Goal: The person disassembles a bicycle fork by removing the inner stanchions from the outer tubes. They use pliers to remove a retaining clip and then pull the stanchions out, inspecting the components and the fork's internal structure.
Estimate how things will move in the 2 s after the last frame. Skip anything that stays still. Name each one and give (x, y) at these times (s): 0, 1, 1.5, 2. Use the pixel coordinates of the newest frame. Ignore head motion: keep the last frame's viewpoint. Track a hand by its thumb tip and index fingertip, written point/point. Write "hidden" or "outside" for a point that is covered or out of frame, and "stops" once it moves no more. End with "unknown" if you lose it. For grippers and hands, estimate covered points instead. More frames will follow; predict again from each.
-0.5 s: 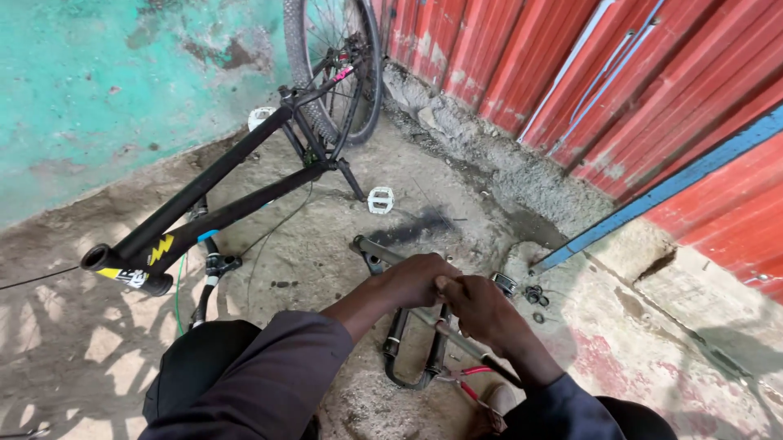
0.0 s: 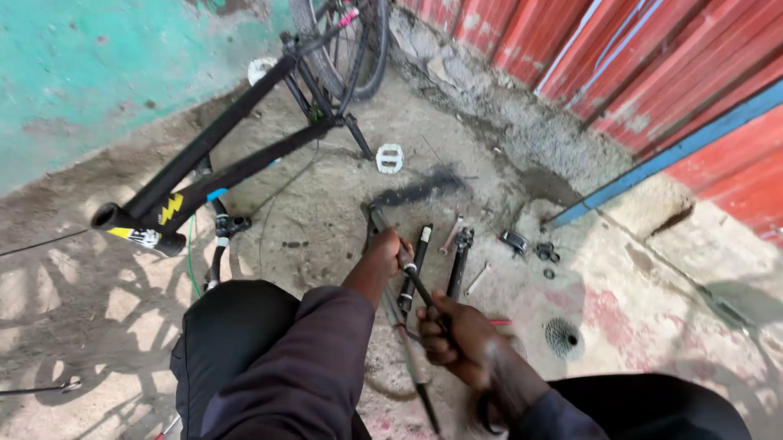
fork crown with two metal stanchions: (396, 291) (424, 254) (433, 262) (434, 223)
left hand: (392, 231)/(400, 236) (385, 209)/(381, 208) (382, 239)/(385, 232) (454, 248)/(448, 234)
right hand: (440, 292)/(426, 315) (582, 352)/(574, 334) (456, 280)/(453, 268) (448, 247)/(445, 242)

